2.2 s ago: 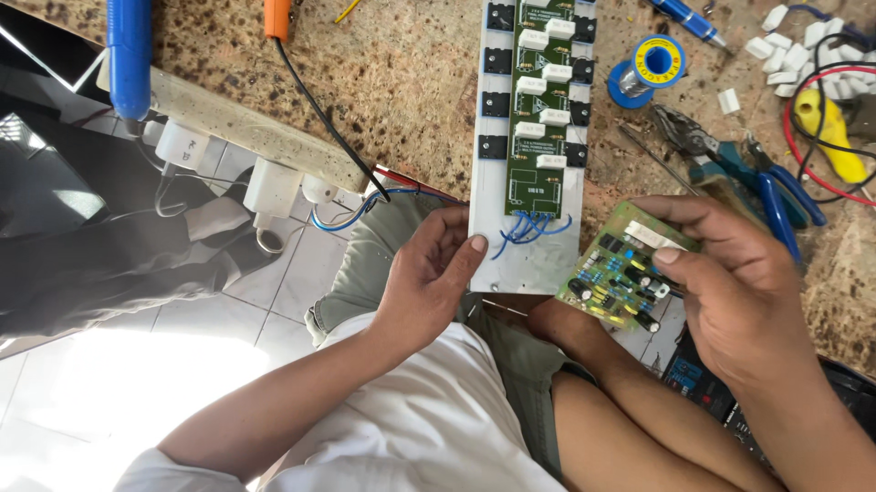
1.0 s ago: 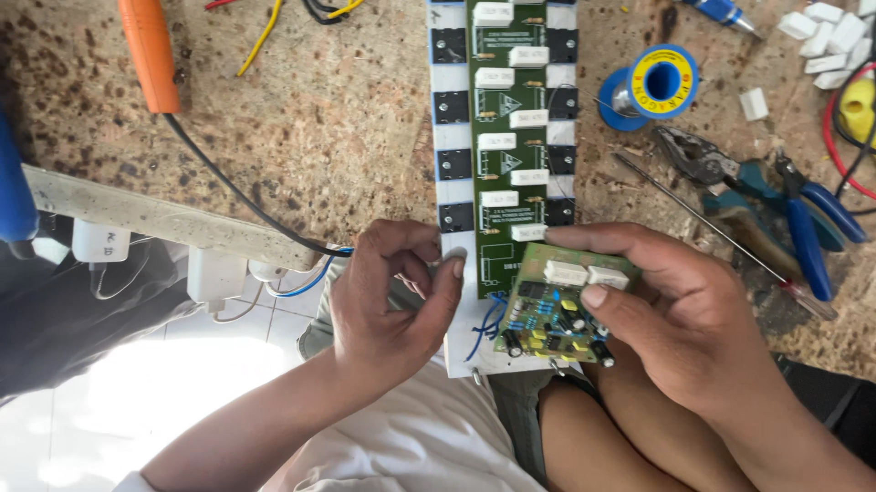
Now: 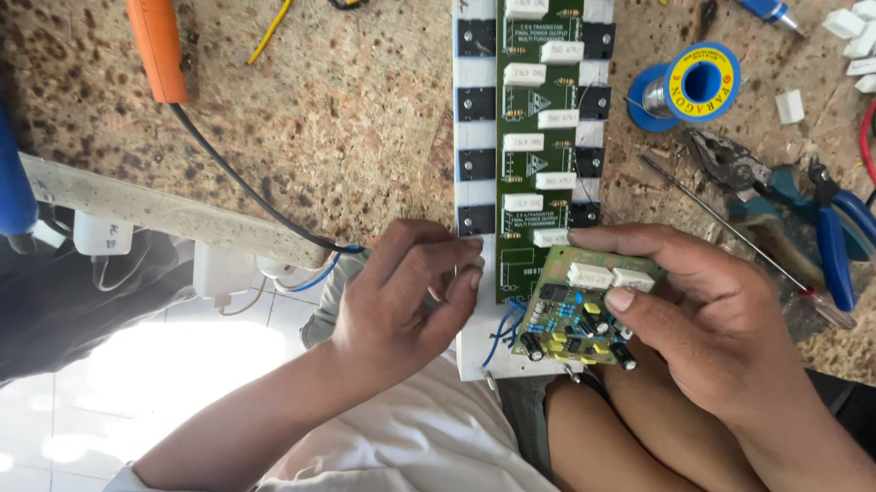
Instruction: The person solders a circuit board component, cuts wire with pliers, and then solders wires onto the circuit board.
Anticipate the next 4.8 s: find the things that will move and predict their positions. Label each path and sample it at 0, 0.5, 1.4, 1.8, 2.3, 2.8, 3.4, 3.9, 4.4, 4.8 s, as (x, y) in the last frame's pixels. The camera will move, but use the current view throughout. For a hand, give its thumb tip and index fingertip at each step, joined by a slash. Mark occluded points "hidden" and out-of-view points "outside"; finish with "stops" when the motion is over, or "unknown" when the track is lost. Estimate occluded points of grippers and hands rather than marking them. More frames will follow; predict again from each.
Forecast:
small green circuit board: (584, 307) (597, 363) (645, 381) (630, 446) (607, 430) (606, 418) (603, 376) (612, 368) (601, 351) (599, 346)
bunch of short blue wires: (505, 328) (520, 330) (535, 352) (528, 327) (538, 305) (531, 305) (539, 270) (552, 272) (554, 256) (555, 241)
left hand: (471, 272)/(471, 256) (508, 375)/(509, 332) (537, 395)/(544, 357) (538, 333)/(532, 328) (529, 389)/(558, 372) (552, 364)/(540, 343) (534, 330)/(516, 301) (564, 353)/(561, 324) (567, 302)/(565, 296) (557, 285)/(566, 266)
right hand: (608, 286)/(574, 239) (620, 339)/(578, 293) (685, 362)/(647, 312) (615, 361)/(594, 375) (581, 350)/(561, 352) (545, 353)/(552, 312) (565, 300)/(549, 274) (573, 291)/(571, 268) (573, 265)/(579, 243) (578, 259)/(581, 240)

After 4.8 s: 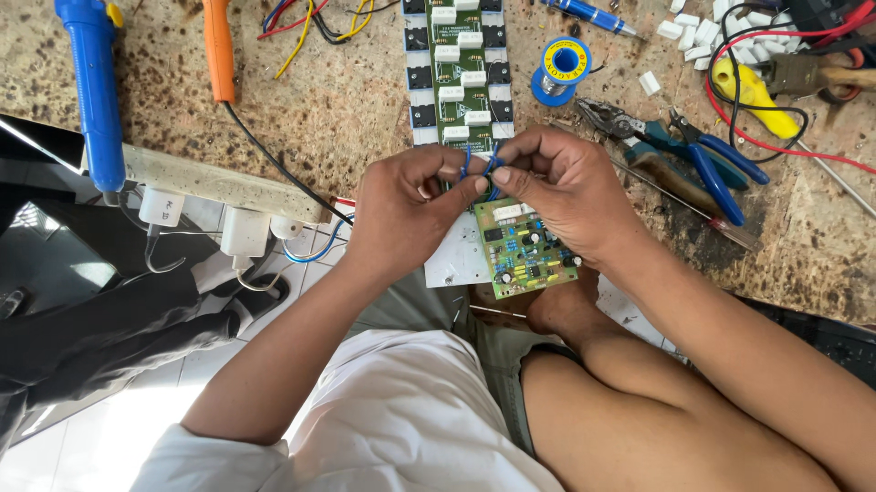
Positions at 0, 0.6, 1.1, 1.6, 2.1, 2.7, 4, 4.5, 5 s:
small green circuit board: (527, 246) (557, 237) (561, 218) (544, 185) (530, 179) (503, 218) (507, 222) (504, 220) (510, 242)
bunch of short blue wires: (479, 164) (475, 182) stops
left hand: (477, 181)/(479, 164) (361, 162)/(400, 166) (399, 137)/(405, 116) (405, 151)/(414, 130) (414, 157)/(397, 135) (408, 178)/(405, 171) (392, 173)/(414, 155) (403, 162)/(412, 156) (449, 191)/(448, 178)
right hand: (496, 173)/(497, 161) (554, 136)/(545, 148) (577, 119)/(567, 138) (567, 104)/(542, 116) (546, 159)/(547, 111) (508, 202)/(506, 166) (515, 200)/(508, 160) (513, 201)/(505, 160) (517, 225)/(514, 179)

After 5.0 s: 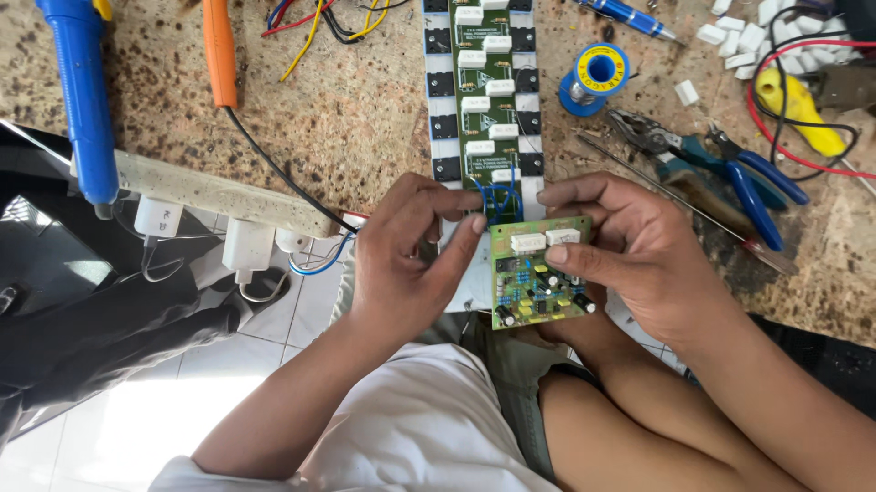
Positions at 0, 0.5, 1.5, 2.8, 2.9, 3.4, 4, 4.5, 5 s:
small green circuit board: (541, 272) (553, 282) (514, 279) (539, 163) (537, 174) (529, 265) (517, 307) (499, 303) (522, 287)
left hand: (477, 218)/(477, 204) (494, 227)/(489, 233) (465, 219)/(464, 230) (489, 221)/(484, 208) (487, 220)/(483, 209) (479, 241)/(485, 236) (493, 274)/(495, 264) (483, 281)/(491, 274) (482, 224)/(484, 224)
right hand: (550, 255)/(545, 201) (564, 266)/(556, 228) (545, 334)/(510, 206) (552, 188)/(531, 213) (550, 206)/(533, 165) (572, 280)/(554, 216) (558, 356)/(535, 353) (527, 345)/(510, 334) (574, 304)/(563, 257)

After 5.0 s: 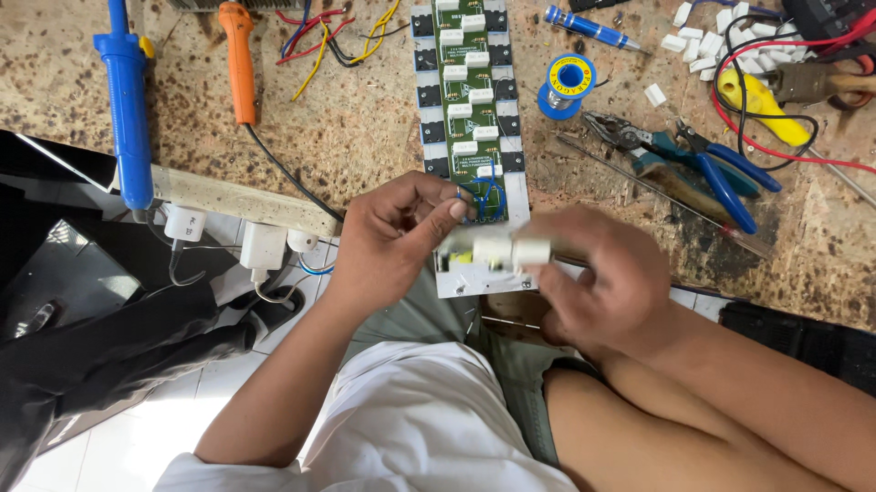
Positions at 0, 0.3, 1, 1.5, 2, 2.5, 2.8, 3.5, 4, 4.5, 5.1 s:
small green circuit board: (493, 251) (503, 162) (513, 151) (535, 216) (498, 275) (494, 270) (480, 269) (481, 266) (482, 266) (485, 265) (494, 245)
orange-handled soldering iron: (239, 55) (239, 55) (239, 55) (239, 55) (239, 55) (242, 60) (233, 53) (211, 84) (419, 288) (574, 290) (589, 231)
left hand: (462, 206)/(464, 206) (476, 208)/(464, 219) (458, 195)/(479, 197) (470, 230)/(472, 217) (376, 167)/(381, 162) (254, 88)/(234, 73) (242, 68)/(226, 70) (209, 85)/(206, 84) (420, 346)/(400, 347) (469, 312)/(480, 286) (460, 259)/(461, 231)
right hand: (539, 264)/(527, 223) (544, 137)/(530, 110) (544, 118)/(529, 100) (581, 216)/(601, 183) (536, 317)/(522, 306) (525, 300)/(509, 276) (504, 317)/(501, 273) (551, 314)/(528, 274) (480, 339)/(475, 323) (523, 317)/(562, 291) (538, 246)/(583, 226)

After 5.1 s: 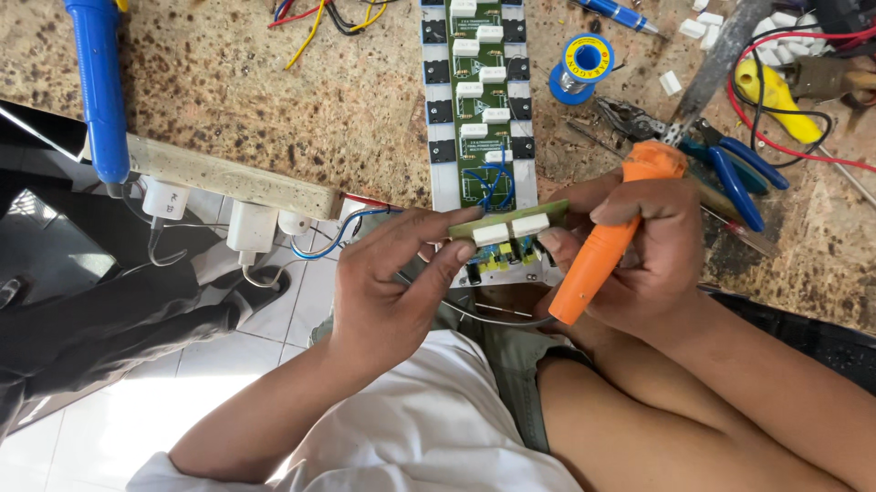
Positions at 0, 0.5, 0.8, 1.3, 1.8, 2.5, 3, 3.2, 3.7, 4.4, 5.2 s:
small green circuit board: (509, 235) (513, 237) (521, 236) (534, 282) (537, 281) (541, 286) (532, 253) (518, 249) (515, 225) (521, 240) (545, 250)
orange-handled soldering iron: (619, 225) (613, 224) (619, 211) (627, 244) (627, 237) (626, 237) (629, 208) (624, 222) (619, 213) (606, 209) (657, 253)
left hand: (473, 248)/(475, 219) (434, 193)/(464, 180) (471, 214)/(494, 204) (487, 243)/(495, 240) (487, 242)/(502, 229) (474, 253)/(506, 246) (490, 226)/(498, 215) (469, 233)/(497, 225) (463, 221)/(484, 210) (452, 209)/(468, 157) (466, 228)/(496, 209)
right hand: (554, 237)/(606, 219) (553, 239)/(609, 219) (562, 226)/(620, 208) (579, 272)/(622, 246) (579, 266)/(626, 233) (580, 268)/(626, 230) (578, 231)/(632, 198) (566, 246)/(621, 217) (565, 223)/(619, 206) (602, 198)/(621, 193) (587, 253)/(646, 292)

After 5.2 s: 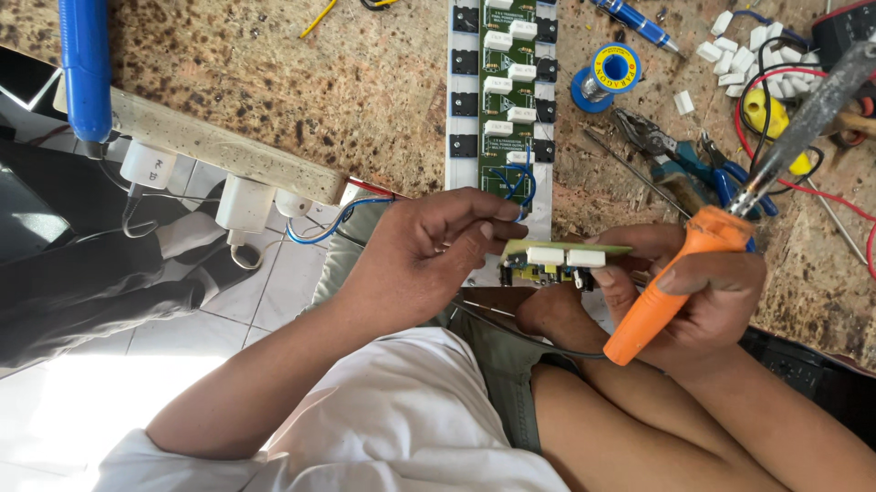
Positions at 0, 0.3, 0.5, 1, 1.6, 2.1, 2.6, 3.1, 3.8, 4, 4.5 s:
small green circuit board: (561, 260) (552, 251) (550, 245) (546, 243) (595, 140) (573, 153) (528, 213) (546, 166) (559, 140) (555, 146) (570, 143)
orange-handled soldering iron: (682, 273) (671, 267) (670, 253) (655, 271) (689, 183) (666, 188) (632, 239) (632, 211) (641, 186) (636, 193) (658, 186)
bunch of short blue wires: (516, 187) (515, 187) (515, 186) (519, 168) (529, 201) (524, 203) (524, 201) (525, 199) (540, 200) (530, 197) (530, 201)
left hand: (488, 233)/(519, 216) (502, 247)/(516, 231) (501, 238)/(507, 233) (502, 202)/(510, 204) (512, 208)/(517, 203) (512, 211)/(504, 203) (489, 212)/(499, 205) (505, 191)/(505, 206) (512, 214)/(524, 206) (509, 202)/(500, 195) (516, 201)/(510, 199)
right hand: (602, 266)/(657, 309) (599, 265)/(647, 270) (588, 254)/(654, 249) (555, 310)/(629, 299) (606, 160)/(681, 168) (584, 172)/(657, 179) (601, 222)/(606, 237) (563, 191)/(626, 206) (581, 169)/(637, 184) (579, 176)/(635, 189) (593, 171)/(655, 180)

